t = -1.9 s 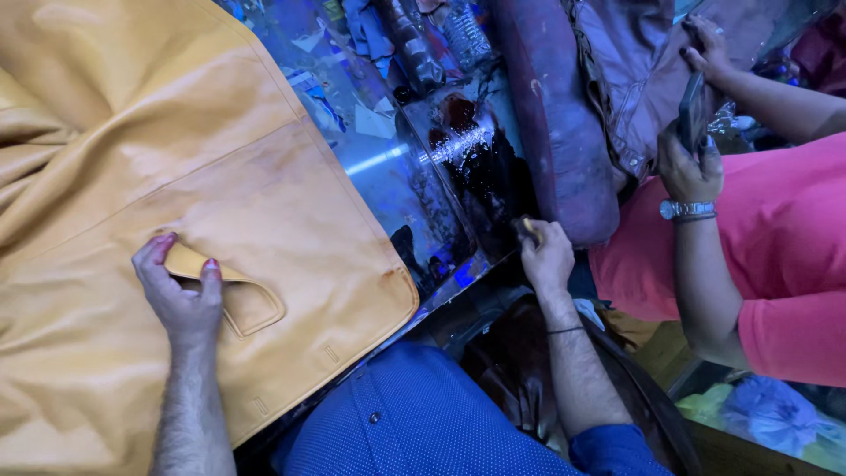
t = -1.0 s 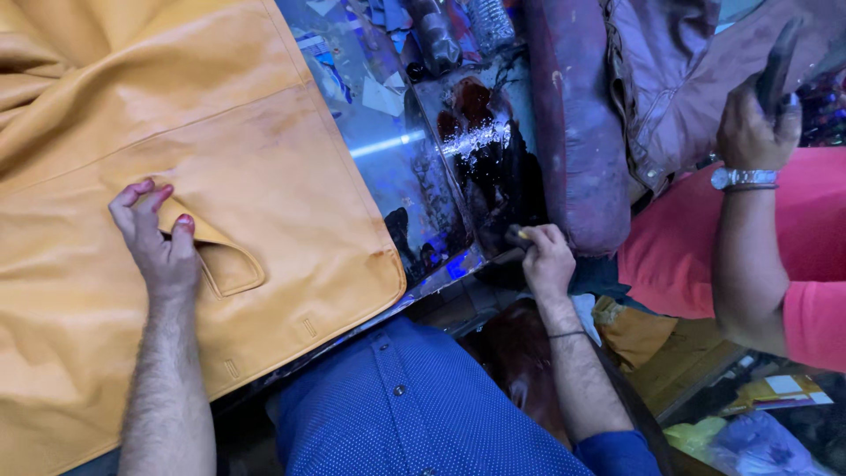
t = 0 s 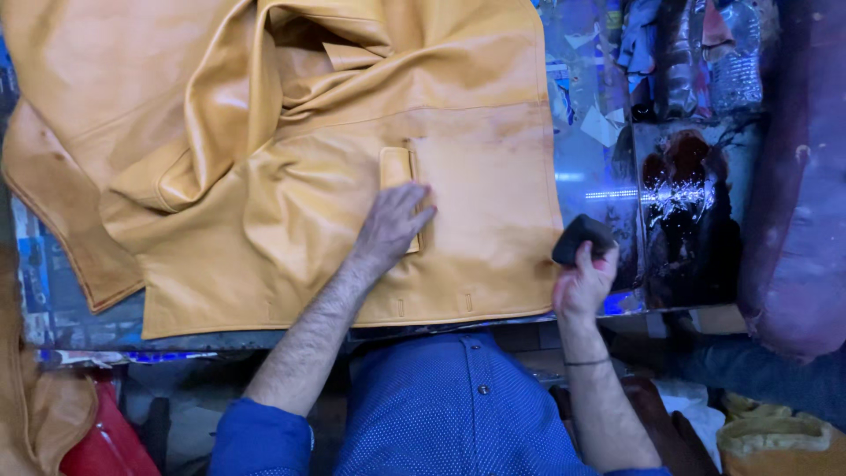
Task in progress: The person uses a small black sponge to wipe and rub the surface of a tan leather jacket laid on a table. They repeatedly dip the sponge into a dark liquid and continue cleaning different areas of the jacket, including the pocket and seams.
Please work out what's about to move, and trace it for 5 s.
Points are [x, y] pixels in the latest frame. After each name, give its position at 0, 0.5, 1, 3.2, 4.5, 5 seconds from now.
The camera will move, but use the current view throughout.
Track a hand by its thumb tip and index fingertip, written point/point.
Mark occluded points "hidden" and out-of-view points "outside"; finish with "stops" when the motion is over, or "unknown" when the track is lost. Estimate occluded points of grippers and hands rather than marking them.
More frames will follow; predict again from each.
small black sponge: [582, 239] [559, 228] [556, 148] [608, 153] [613, 152] [575, 148]
tan leather jacket pocket flap: [397, 185] [399, 190] [424, 201] hidden hidden hidden
left hand: [408, 215]/[422, 200] [425, 226]/[422, 198] [496, 233]/[446, 194] unknown
right hand: [588, 241]/[598, 231] [569, 222]/[581, 217] [563, 134]/[575, 126] [615, 119]/[625, 119] [627, 114]/[637, 109] [590, 113]/[598, 108]

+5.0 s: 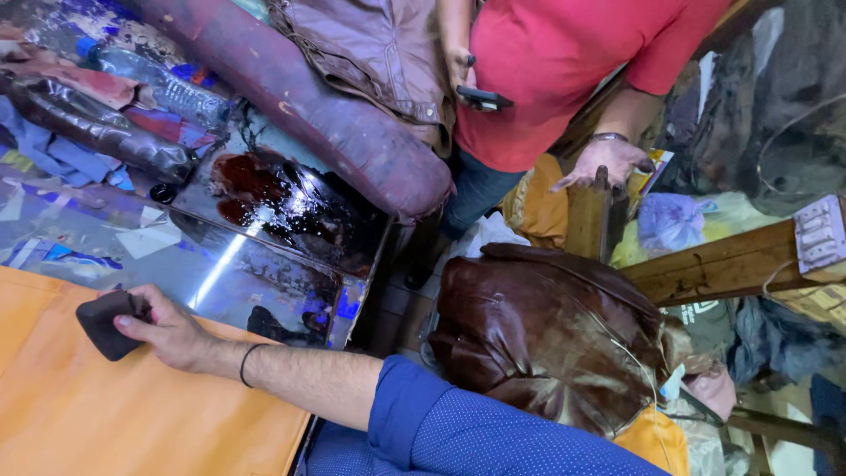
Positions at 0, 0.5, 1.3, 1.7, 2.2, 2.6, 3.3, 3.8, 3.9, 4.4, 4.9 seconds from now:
small black sponge: [111, 324] [76, 361] [48, 362] [33, 336] [146, 343] [106, 445] [96, 321] [162, 345] [129, 398] [141, 401] [151, 403]
right hand: [68, 297]/[73, 279] [28, 331]/[36, 313] [11, 338]/outside [18, 316]/outside [133, 346]/[135, 322] [119, 428]/[110, 406] [96, 339]/[92, 320] [156, 359]/[154, 343] [135, 401]/[130, 379] [139, 403]/[134, 379] [147, 406]/[146, 385]

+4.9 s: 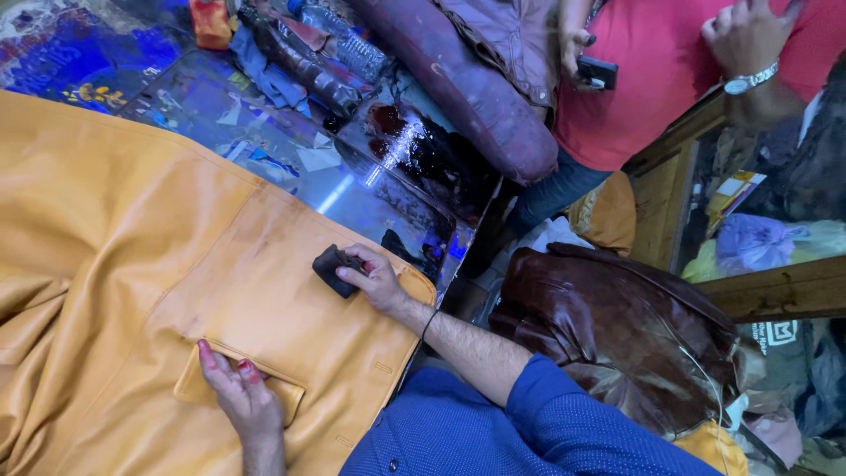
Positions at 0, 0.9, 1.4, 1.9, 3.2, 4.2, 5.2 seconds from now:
small black sponge: [337, 270] [376, 242] [344, 279] [289, 303] [270, 288] [221, 320] [183, 316]
left hand: [247, 362]/[199, 342] [246, 361]/[199, 343] [236, 357]/[196, 339] [196, 366]/[177, 339] [174, 395]/[177, 349] [157, 412]/[171, 363] [187, 409]/[189, 370]
right hand: [335, 271]/[335, 256] [383, 237]/[360, 220] [348, 280]/[334, 257] [294, 308]/[288, 284] [277, 292]/[269, 272] [238, 320]/[212, 314] [203, 316]/[177, 312]

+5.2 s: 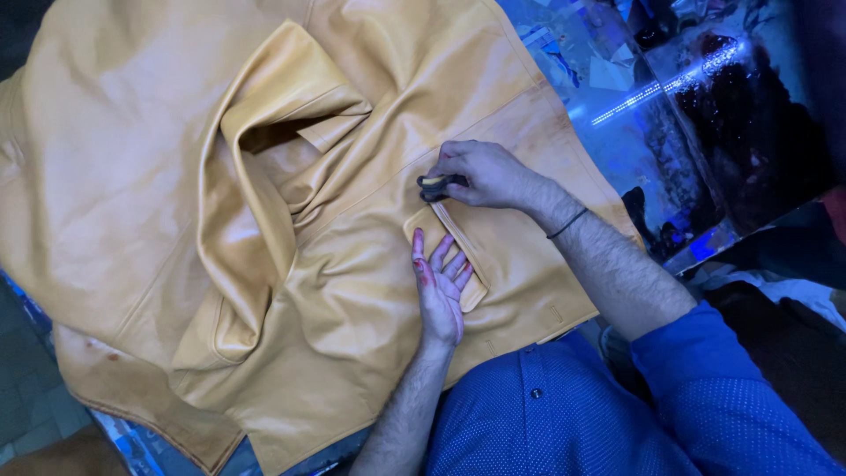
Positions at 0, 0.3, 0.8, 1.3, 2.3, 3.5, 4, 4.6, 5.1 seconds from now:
small black sponge: [438, 186] [456, 221] [487, 253] [529, 288] [506, 286] [496, 232] [519, 247] [465, 195] [594, 264]
left hand: [415, 262]/[418, 231] [411, 264]/[414, 231] [414, 259]/[424, 225] [426, 254]/[441, 219] [419, 252]/[441, 208] [409, 259]/[422, 211] [407, 258]/[420, 213] [412, 262]/[420, 214] [477, 253]/[452, 219]
right hand: [451, 194]/[435, 181] [466, 228]/[446, 218] [510, 261]/[488, 244] [554, 296]/[532, 278] [531, 281]/[502, 287] [498, 237]/[500, 219] [519, 255]/[520, 235] [471, 199]/[469, 178] [595, 275]/[601, 256]

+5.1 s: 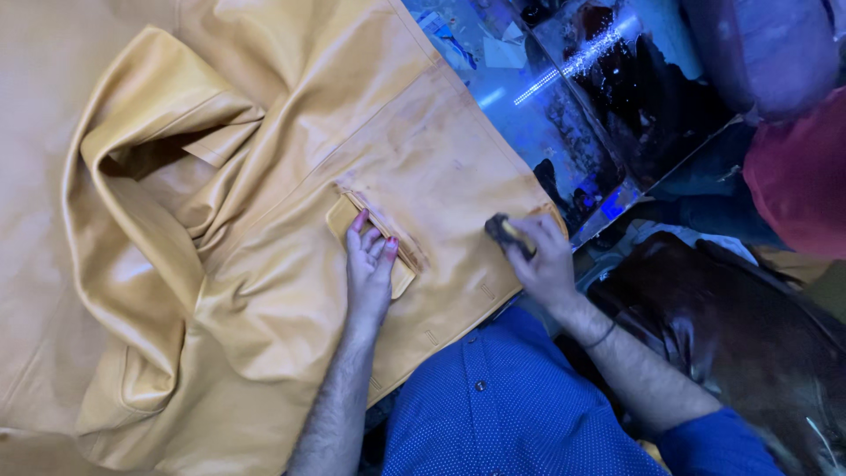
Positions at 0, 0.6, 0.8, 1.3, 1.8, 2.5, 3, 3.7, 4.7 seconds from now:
small black sponge: [508, 234] [522, 171] [486, 173] [507, 209] [468, 215] [473, 225] [480, 90] [512, 276] [450, 259]
tan leather jacket pocket flap: [370, 246] [373, 248] [369, 247] [372, 241] [379, 232] [379, 218] [376, 216] [375, 239] [356, 255]
left hand: [394, 240]/[367, 209] [356, 237]/[358, 195] [350, 236]/[355, 194] [356, 227]/[359, 187] [368, 218]/[360, 179] [365, 208]/[357, 169] [367, 200]/[357, 168] [382, 210]/[394, 187] [353, 240]/[377, 201]
right hand: [510, 245]/[512, 225] [528, 189]/[523, 168] [505, 183]/[493, 167] [525, 221]/[516, 202] [494, 215]/[478, 198] [497, 227]/[477, 212] [482, 114]/[474, 91] [525, 283]/[527, 259] [443, 294]/[437, 271]

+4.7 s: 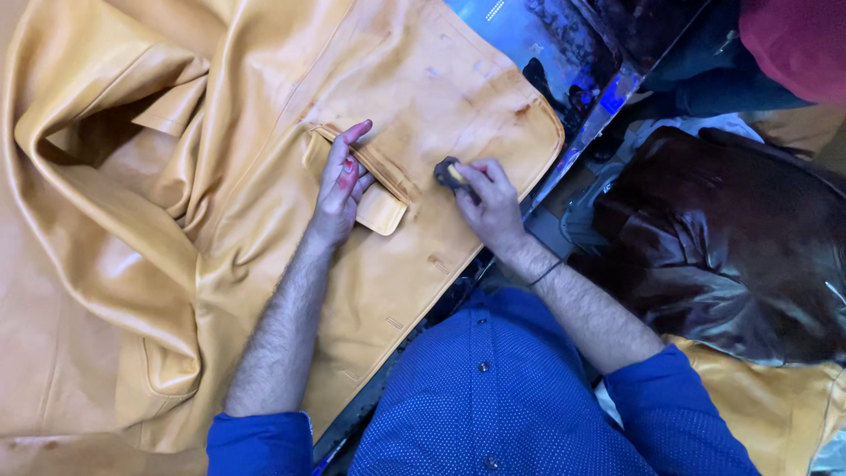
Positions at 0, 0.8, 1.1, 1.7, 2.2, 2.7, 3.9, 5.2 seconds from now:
small black sponge: [452, 175] [487, 149] [433, 255] [502, 137] [542, 170] [545, 165] outside [492, 113]
tan leather jacket pocket flap: [354, 185] [348, 190] [350, 190] [348, 189] [351, 188] [356, 186] [381, 148] [370, 146]
left hand: [347, 165]/[363, 125] [325, 173]/[340, 124] [323, 176]/[336, 122] [322, 174]/[331, 121] [326, 171]/[334, 119] [338, 171]/[340, 120] [384, 145]/[356, 142] [407, 168]/[400, 152]
right hand: [452, 213]/[441, 189] [500, 169]/[495, 141] [452, 268]/[438, 248] [516, 159]/[507, 134] [542, 191]/[539, 166] [552, 187]/[556, 161] outside [502, 100]/[473, 98]

